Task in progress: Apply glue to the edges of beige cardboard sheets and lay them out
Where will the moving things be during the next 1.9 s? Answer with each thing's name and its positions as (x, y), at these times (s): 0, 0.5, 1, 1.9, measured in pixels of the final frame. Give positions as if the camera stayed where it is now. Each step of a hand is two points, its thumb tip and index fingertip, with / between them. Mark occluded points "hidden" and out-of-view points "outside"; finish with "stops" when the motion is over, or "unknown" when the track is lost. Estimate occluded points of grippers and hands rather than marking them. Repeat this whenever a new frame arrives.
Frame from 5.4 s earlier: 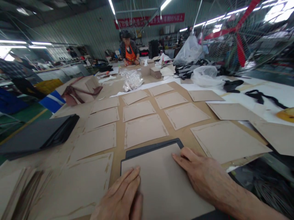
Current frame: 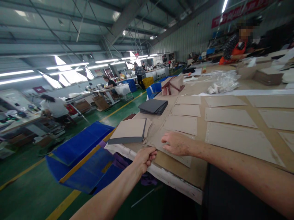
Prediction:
beige cardboard sheet: (172, 147) (174, 142) (190, 100) outside
left hand: (155, 146)/(156, 149) (155, 144)/(152, 151) (163, 143)/(161, 153) (208, 157)/(196, 156)

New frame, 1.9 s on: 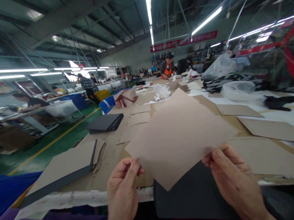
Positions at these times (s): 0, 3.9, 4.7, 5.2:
beige cardboard sheet: (179, 137) (183, 162) (183, 165) (187, 174)
right hand: (218, 148)/(215, 150) (213, 163)/(207, 152) (211, 162)/(205, 155) (204, 168)/(190, 157)

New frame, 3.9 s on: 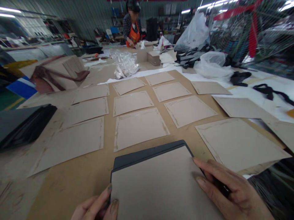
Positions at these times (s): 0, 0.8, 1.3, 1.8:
beige cardboard sheet: (158, 189) (159, 194) (167, 216) (165, 204)
right hand: (201, 178)/(193, 163) (198, 177)/(188, 163) (190, 192)/(169, 177) (174, 197)/(165, 165)

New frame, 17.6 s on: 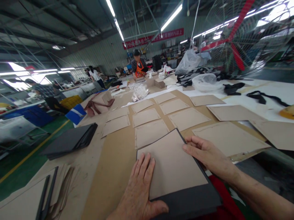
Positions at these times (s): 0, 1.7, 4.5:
beige cardboard sheet: (170, 165) (144, 157) outside
beige cardboard sheet: (116, 125) (116, 125) (106, 133)
left hand: (168, 211)/(155, 161) (138, 196)/(139, 179) (91, 135)/(93, 137)

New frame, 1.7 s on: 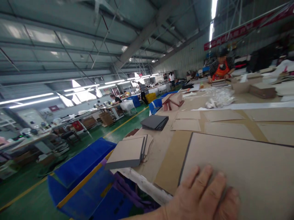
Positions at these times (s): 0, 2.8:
beige cardboard sheet: (239, 174) (129, 150)
left hand: (228, 206)/(234, 192) (170, 122)/(170, 124)

